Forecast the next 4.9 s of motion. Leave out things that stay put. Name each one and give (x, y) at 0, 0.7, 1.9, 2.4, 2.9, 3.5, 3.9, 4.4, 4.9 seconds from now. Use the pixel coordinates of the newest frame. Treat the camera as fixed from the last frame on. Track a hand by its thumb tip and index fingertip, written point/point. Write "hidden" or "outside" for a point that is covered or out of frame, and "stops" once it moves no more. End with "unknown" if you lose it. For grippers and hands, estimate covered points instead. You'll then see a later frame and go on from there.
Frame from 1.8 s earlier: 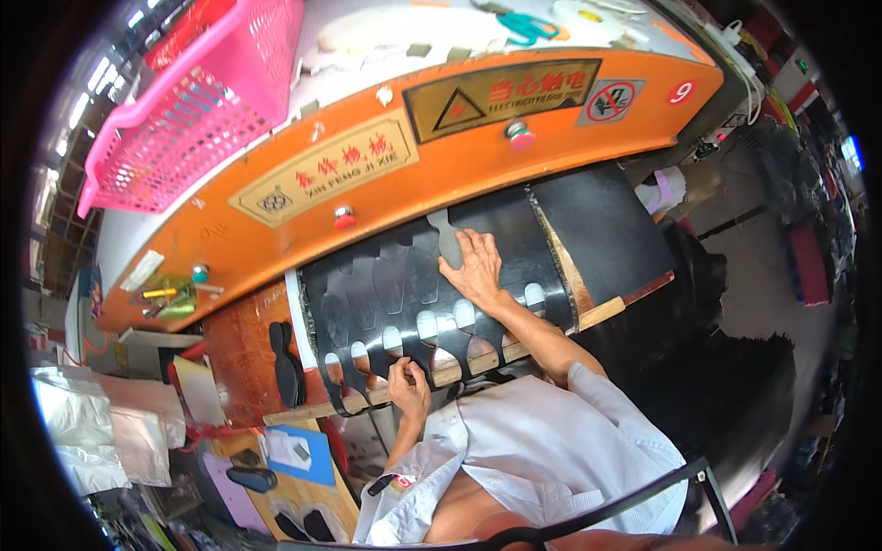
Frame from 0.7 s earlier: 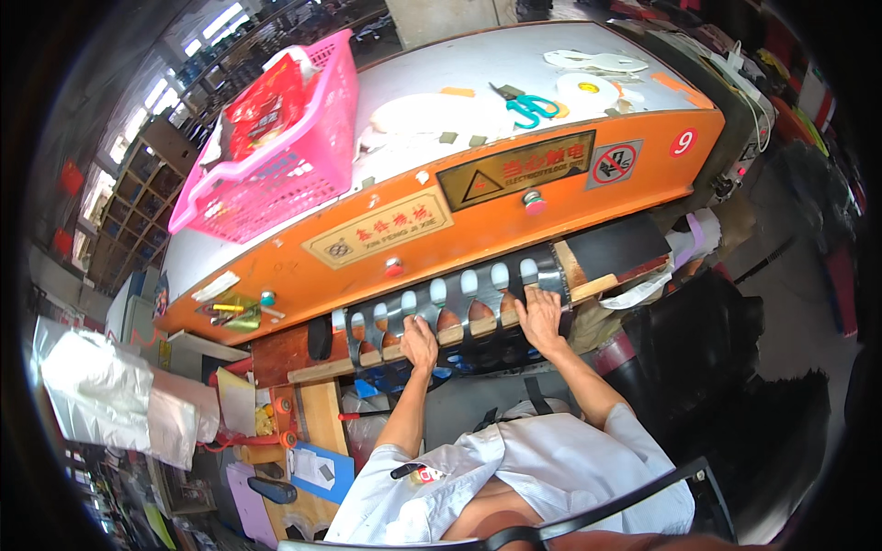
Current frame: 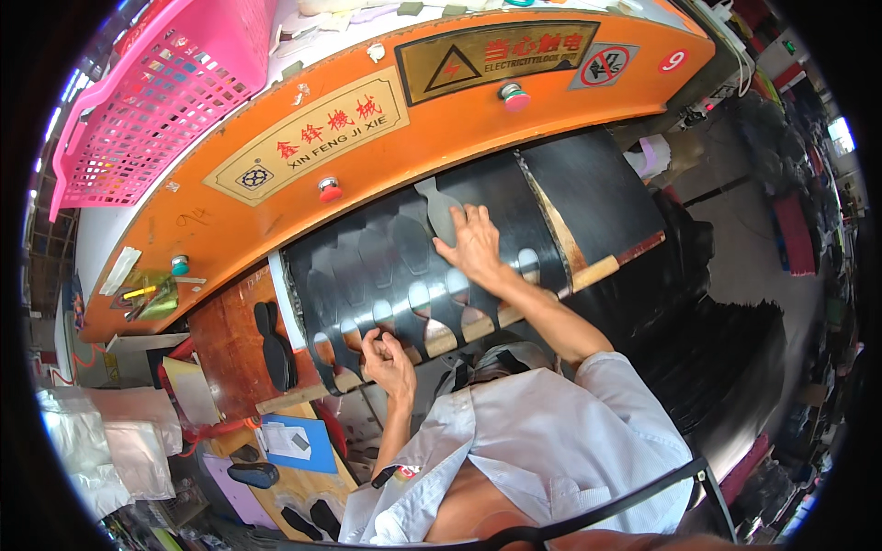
grey sole-shaped cutting die: (440, 211) (482, 242) hidden hidden (463, 209) (524, 226) (506, 228) (491, 174) (491, 174)
stack of glossy black sheets with sole cut-outs: (413, 273) (417, 284) (401, 225) (397, 237) (415, 271) (415, 271) (412, 273) (404, 249) (396, 223)
reddish wooden sliding press table: (427, 282) (428, 289) (426, 231) (417, 244) (434, 276) (434, 276) (430, 276) (419, 252) (421, 228)
left hand: (386, 332)/(378, 329) (449, 291)/(426, 266) (372, 252)/(358, 255) (375, 254)/(360, 253) (418, 314)/(405, 304) (477, 295)/(458, 268) (421, 350)/(414, 339) (395, 290)/(384, 290) (373, 246)/(362, 249)
right hand: (439, 242)/(456, 207) (490, 276)/(505, 244) (519, 189)/(530, 182) (512, 194)/(519, 202) (495, 247)/(513, 219) (531, 265)/(542, 236) (507, 264)/(521, 233) (512, 111)/(518, 115) (507, 187)/(516, 183)

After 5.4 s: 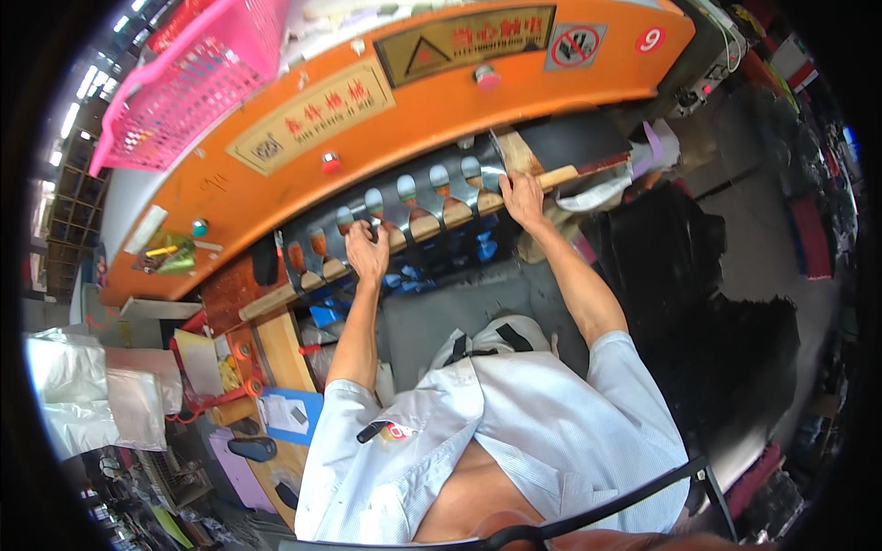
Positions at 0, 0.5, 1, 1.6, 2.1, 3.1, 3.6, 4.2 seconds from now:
grey sole-shaped cutting die: (469, 147) (469, 147) (522, 242) (477, 203) (488, 215) (310, 254) (309, 239) hidden
stack of glossy black sheets with sole cut-outs: (390, 214) (410, 253) (420, 273) (420, 273) (420, 273) (420, 273) (414, 259) (398, 223)
reddish wooden sliding press table: (411, 218) (426, 260) (433, 278) (433, 278) (433, 278) (433, 278) (421, 265) (406, 228)
left hand: (381, 229)/(370, 229) (422, 298)/(411, 287) (511, 296)/(492, 261) (400, 297)/(387, 274) (333, 322)/(317, 304) (346, 322)/(319, 305) (332, 348)/(320, 343) (303, 282)/(311, 290)
right hand: (501, 177)/(508, 178) (528, 243)/(545, 222) (524, 280)/(533, 250) (483, 229)/(490, 199) (511, 247)/(509, 212) (321, 282)/(324, 250) (356, 236)/(365, 218) (535, 138)/(537, 140)

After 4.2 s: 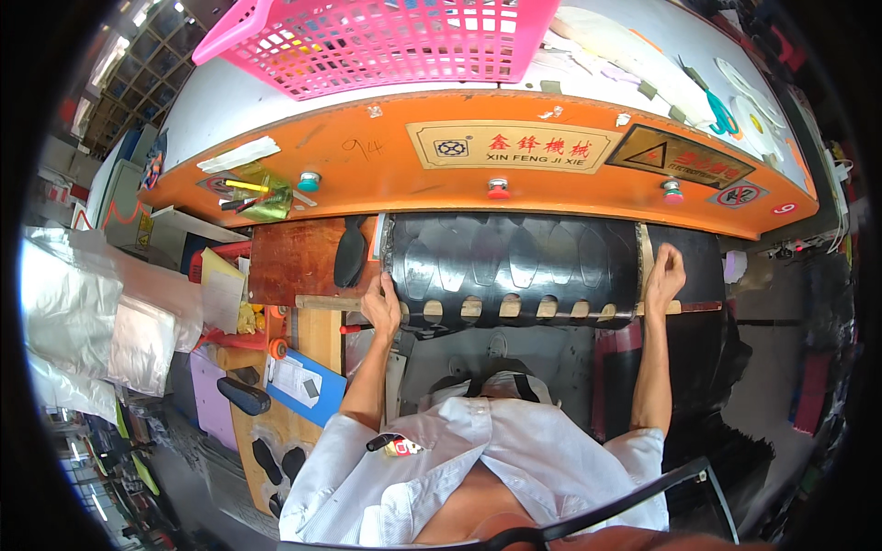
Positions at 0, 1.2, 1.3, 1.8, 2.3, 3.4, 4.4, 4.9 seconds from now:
grey sole-shaped cutting die: hidden (414, 255) (410, 264) (410, 277) (455, 258) hidden (449, 238) (463, 278)
stack of glossy black sheets with sole cut-outs: (513, 264) (491, 328) (491, 328) (491, 328) (491, 328) (509, 263) (487, 332) (487, 332)
reddish wooden sliding press table: (513, 269) (485, 331) (485, 331) (485, 331) (485, 331) (502, 266) (484, 331) (484, 331)
left hand: (385, 274)/(388, 282) (398, 269)/(387, 242) (388, 280)/(379, 257) (397, 313)/(391, 287) (403, 302)/(396, 281) (379, 272)/(381, 284) (385, 321)/(375, 305) (439, 298)/(425, 269)
right hand: (663, 247)/(661, 247) (410, 295)/(435, 262) (398, 298)/(422, 265) (401, 315)/(427, 281) (448, 293)/(470, 263) (659, 255)/(654, 252) (586, 305)/(607, 296) (457, 298)/(474, 275)

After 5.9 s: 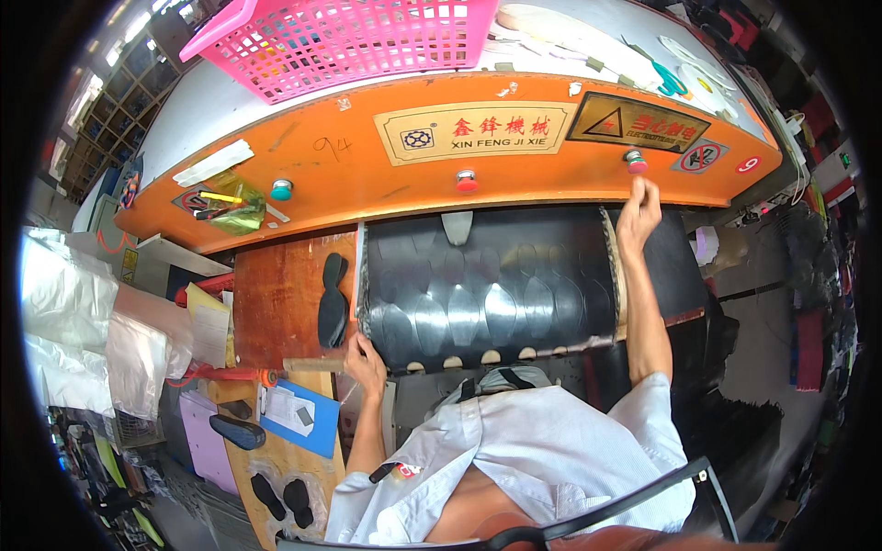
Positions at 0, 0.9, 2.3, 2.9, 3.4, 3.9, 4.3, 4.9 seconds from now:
grey sole-shaped cutting die: (456, 225) hidden (489, 255) (532, 243) (532, 243) (532, 243) (532, 243) (548, 255)
stack of glossy black sheets with sole cut-outs: (489, 287) (489, 270) (488, 317) (486, 278) (493, 255) (491, 279) (503, 316) (503, 316)
reddish wooden sliding press table: (489, 289) (495, 275) (488, 319) (492, 282) (505, 264) (499, 285) (510, 319) (510, 319)
left hand: (361, 336)/(362, 336) (357, 287)/(357, 288) (415, 313)/(406, 293) (357, 319)/(349, 313) (346, 278)/(346, 283) (357, 298)/(347, 294) (433, 305)/(417, 280) (471, 301)/(461, 273)
right hand: (632, 181)/(629, 187) (608, 263)/(607, 276) (482, 297)/(501, 268) (612, 167)/(614, 172) (604, 257)/(601, 272) (601, 276)/(600, 285) (514, 290)/(540, 262) (533, 296)/(549, 273)

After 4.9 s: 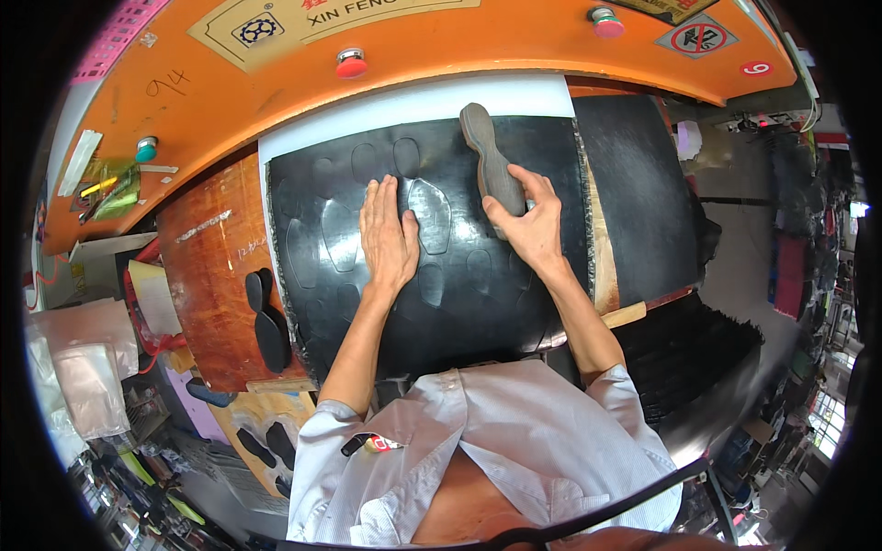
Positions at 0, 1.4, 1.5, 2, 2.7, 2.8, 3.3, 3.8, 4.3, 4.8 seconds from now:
grey sole-shaped cutting die: (491, 164) hidden hidden (463, 98) (476, 174) (500, 181) (511, 157) (524, 109) hidden hidden
stack of glossy black sheets with sole cut-outs: (430, 248) (443, 157) (441, 157) (441, 200) (446, 230) (446, 230) (446, 230) (434, 189) (445, 160) (430, 178)
reddish wooden sliding press table: (441, 248) (465, 162) (461, 161) (458, 199) (457, 231) (457, 231) (457, 231) (451, 191) (459, 161) (444, 168)
left hand: (408, 212)/(391, 179) (259, 213)/(261, 212) (261, 211)/(260, 210) (280, 252)/(274, 246) (453, 207)/(439, 174) (452, 210)/(439, 178) (358, 243)/(341, 220) (289, 264)/(273, 264) (259, 208)/(259, 207) (263, 210)/(263, 204)
right hand: (485, 203)/(506, 170) (578, 158)/(576, 168) (572, 160)/(571, 168) (578, 201)/(581, 203) (476, 206)/(495, 181) (503, 202)/(513, 185) (511, 192)/(534, 163) (623, 80)/(617, 90) (586, 136)/(587, 145) (573, 148)/(570, 156)

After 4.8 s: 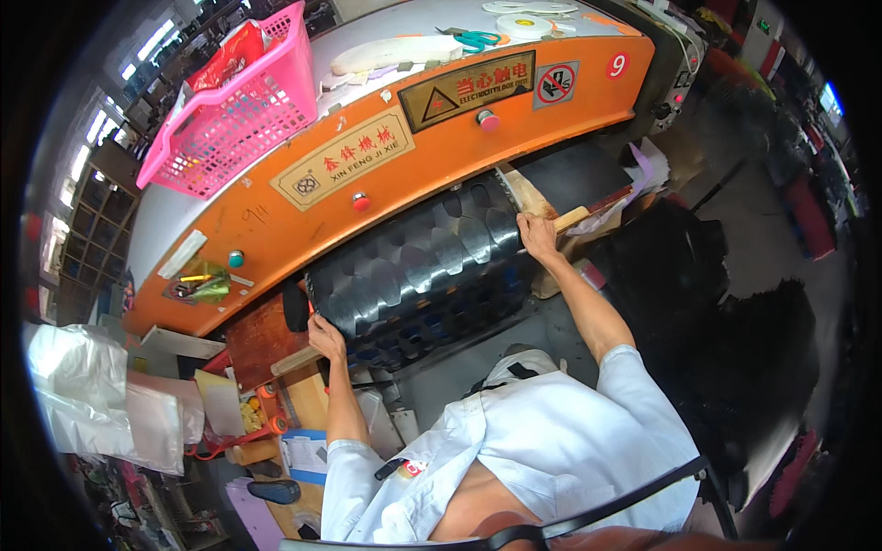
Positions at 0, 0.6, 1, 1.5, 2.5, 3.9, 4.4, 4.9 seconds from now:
grey sole-shaped cutting die: hidden (463, 223) (500, 223) (496, 219) hidden (513, 248) (587, 244) (588, 252)
stack of glossy black sheets with sole cut-outs: (418, 262) (436, 289) (444, 316) (439, 304) (420, 242) (453, 325) (458, 324) (455, 313)
reddish wooden sliding press table: (434, 262) (450, 285) (450, 299) (451, 297) (433, 250) (467, 312) stops
left hand: (316, 316)/(315, 315) (347, 400)/(349, 401) (357, 430)/(360, 431) (353, 416)/(355, 416) (308, 309)/(308, 312) (360, 436)/(363, 437) (360, 431)/(361, 429) (354, 419)/(361, 433)
right hand: (519, 215)/(523, 224) (472, 253)/(485, 226) (514, 253)/(526, 241) (513, 254)/(522, 224) (512, 205)/(522, 202) (519, 273)/(527, 248) (586, 263)/(600, 250) (562, 326)/(564, 332)

